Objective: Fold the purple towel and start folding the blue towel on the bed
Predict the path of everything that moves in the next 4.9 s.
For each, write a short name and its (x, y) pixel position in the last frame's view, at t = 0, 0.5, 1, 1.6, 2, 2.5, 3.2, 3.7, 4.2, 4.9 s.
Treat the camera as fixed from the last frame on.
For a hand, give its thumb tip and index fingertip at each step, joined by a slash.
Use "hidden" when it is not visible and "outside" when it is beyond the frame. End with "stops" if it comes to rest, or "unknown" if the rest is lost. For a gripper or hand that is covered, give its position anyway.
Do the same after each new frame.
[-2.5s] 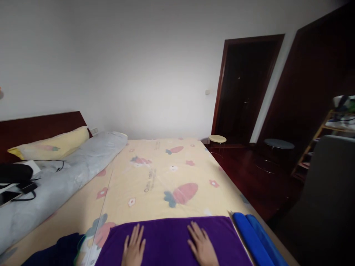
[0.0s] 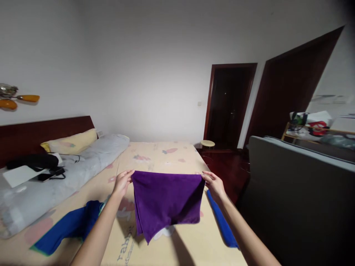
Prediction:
purple towel: (168, 199) (165, 194) (167, 195) (166, 194) (163, 190) (161, 187) (160, 165) (164, 214) (166, 231) (165, 232)
left hand: (136, 171)/(135, 173) (133, 165)/(128, 168) (138, 173)/(133, 176) (137, 177)/(135, 176) (132, 172)/(128, 174) (130, 169)/(124, 174) (132, 161)/(133, 162) (128, 242)/(131, 246) outside (137, 260)/(140, 242)
right hand: (202, 174)/(202, 172) (194, 167)/(199, 167) (194, 165)/(194, 163) unknown

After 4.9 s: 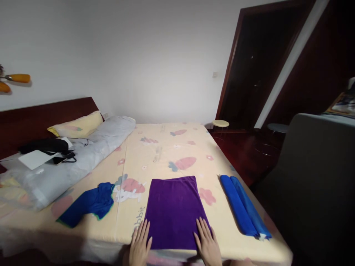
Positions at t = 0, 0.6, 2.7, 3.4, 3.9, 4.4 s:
purple towel: (175, 213) (175, 213) (175, 213) (175, 211) (174, 202) (175, 204)
left hand: (149, 237)/(151, 223) (163, 216)/(164, 204) (136, 243)/(149, 233) (141, 242)/(142, 240) (144, 212)/(144, 211) (141, 222)/(147, 213)
right hand: (193, 235)/(195, 220) (183, 214)/(183, 203) (213, 249)/(206, 237) (215, 245)/(210, 241) (207, 214)/(204, 216) (213, 224)/(205, 214)

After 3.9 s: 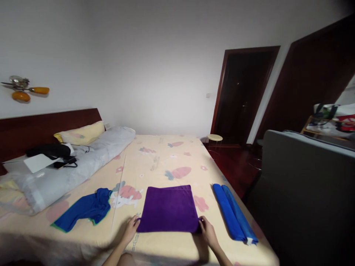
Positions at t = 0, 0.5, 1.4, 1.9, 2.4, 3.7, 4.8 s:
purple towel: (169, 210) (170, 211) (169, 213) (169, 213) (170, 213) (170, 215) (171, 221)
left hand: (140, 218)/(140, 218) (136, 228)/(142, 220) (151, 239)/(154, 224) (146, 240)/(150, 226) (137, 241)/(149, 233) (161, 243)/(164, 226) (138, 237)/(142, 233)
right hand: (200, 220)/(198, 222) (206, 231)/(198, 222) (189, 239)/(191, 222) (193, 241)/(191, 226) (204, 240)/(195, 231) (179, 244)/(177, 227) (205, 238)/(202, 238)

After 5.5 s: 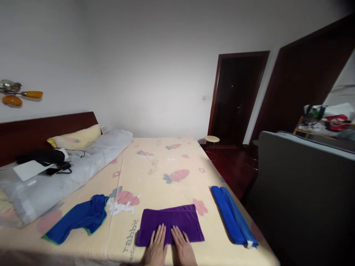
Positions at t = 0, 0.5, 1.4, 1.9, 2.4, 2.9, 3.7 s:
left hand: (163, 245)/(166, 227) (139, 247)/(150, 230) (161, 236)/(166, 220) (140, 241)/(149, 225) (137, 239)/(146, 229) (139, 233)/(143, 221) (145, 238)/(154, 223)
right hand: (175, 245)/(170, 228) (204, 240)/(194, 228) (180, 234)/(174, 221) (203, 235)/(193, 220) (202, 231)/(197, 226) (201, 225)/(195, 215) (189, 233)/(183, 219)

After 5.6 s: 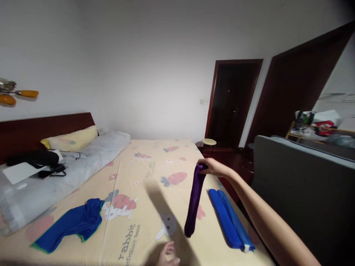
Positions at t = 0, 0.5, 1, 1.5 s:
purple towel: (195, 199) (225, 192) (227, 210) (227, 210)
pair of folded blue towels: (230, 219) (230, 219) (230, 219) (222, 214)
left hand: (174, 263)/(174, 244) (174, 263)/(173, 254) (173, 262)/(172, 255) (173, 261)/(171, 256)
right hand: (199, 171)/(198, 168) (234, 208)/(228, 201) (233, 235)/(237, 238) (226, 235)/(237, 224)

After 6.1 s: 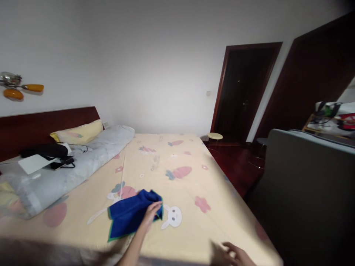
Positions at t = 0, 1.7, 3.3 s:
blue towel with green trim: (133, 212) (186, 233) (182, 213)

